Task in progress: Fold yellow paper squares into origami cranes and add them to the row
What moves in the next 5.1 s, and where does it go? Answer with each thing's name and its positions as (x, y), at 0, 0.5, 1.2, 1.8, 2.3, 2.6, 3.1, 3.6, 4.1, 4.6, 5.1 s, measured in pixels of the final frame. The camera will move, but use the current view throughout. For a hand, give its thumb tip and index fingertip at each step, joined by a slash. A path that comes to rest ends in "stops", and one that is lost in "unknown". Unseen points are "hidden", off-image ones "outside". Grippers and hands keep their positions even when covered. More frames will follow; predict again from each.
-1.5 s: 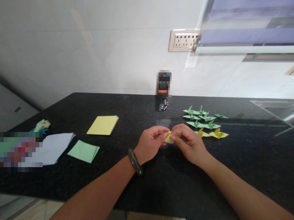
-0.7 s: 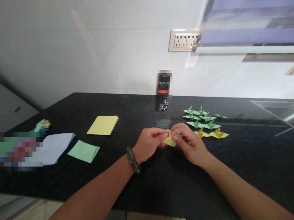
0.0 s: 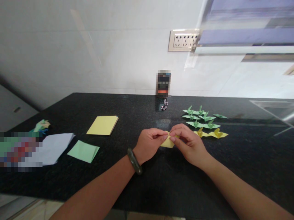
right hand: (173, 137)/(170, 138) (171, 137)/(171, 138) (169, 141)/(169, 140) (171, 139)/(170, 143) (171, 141)/(170, 146) (171, 141)/(172, 146) (169, 142)/(169, 146) (170, 140)/(170, 143) (168, 138)/(169, 136) (170, 137)/(174, 133) (172, 134)/(173, 138)

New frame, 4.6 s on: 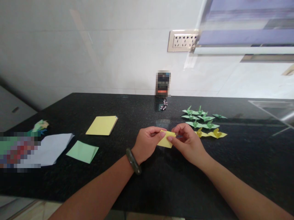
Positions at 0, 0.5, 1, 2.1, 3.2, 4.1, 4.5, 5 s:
left hand: (167, 133)/(167, 132) (168, 134)/(167, 133) (167, 134)/(166, 134) (169, 134)/(167, 139) (162, 128)/(163, 135) (166, 132)/(172, 131) (163, 132)/(170, 133) (165, 132)/(171, 138)
right hand: (169, 137)/(174, 133) (171, 135)/(173, 138) (171, 136)/(173, 140) (168, 138)/(172, 144) (167, 138)/(172, 140) (174, 136)/(171, 134) (176, 140)/(167, 138) (176, 144)/(165, 143)

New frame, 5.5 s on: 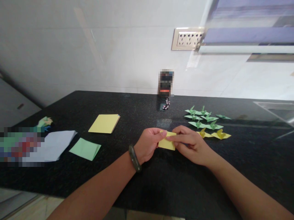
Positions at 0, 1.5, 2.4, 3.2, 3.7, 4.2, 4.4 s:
folded yellow origami paper: (167, 141) (168, 141) (167, 134) (166, 135) (169, 133) stops
left hand: (171, 133)/(171, 137) (171, 132)/(170, 139) (168, 132)/(172, 133) (166, 130)/(170, 132) (170, 136)/(175, 130) (174, 139)/(178, 132) (174, 139)/(178, 132)
right hand: (178, 141)/(168, 141) (170, 141)/(176, 145) (176, 131)/(174, 130) (174, 137)/(173, 127) (176, 137)/(170, 138) (175, 135)/(172, 137) (174, 133)/(174, 136)

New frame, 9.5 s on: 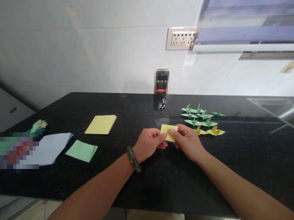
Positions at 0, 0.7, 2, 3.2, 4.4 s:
left hand: (169, 135)/(167, 142) (169, 135)/(166, 141) (162, 128)/(167, 134) (168, 135)/(172, 130) (170, 137)/(171, 136)

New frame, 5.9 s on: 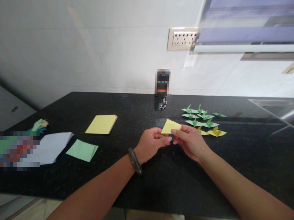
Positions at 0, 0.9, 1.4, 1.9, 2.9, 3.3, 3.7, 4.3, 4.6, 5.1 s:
folded yellow origami paper: (170, 127) (170, 131) (168, 132) (167, 136) (164, 138) (164, 139) stops
left hand: (173, 139)/(169, 136) (166, 130)/(166, 134) (164, 129)/(166, 130) (166, 130)/(166, 128) (164, 129)/(166, 132) (166, 130)/(165, 133) stops
right hand: (171, 131)/(175, 135) (168, 136)/(170, 138) (164, 139)/(166, 141) (169, 135)/(170, 135) (170, 140)/(164, 138) (169, 141)/(163, 139) (168, 141)/(161, 140) (166, 135)/(170, 142) (166, 138)/(167, 144) (165, 140)/(170, 145)

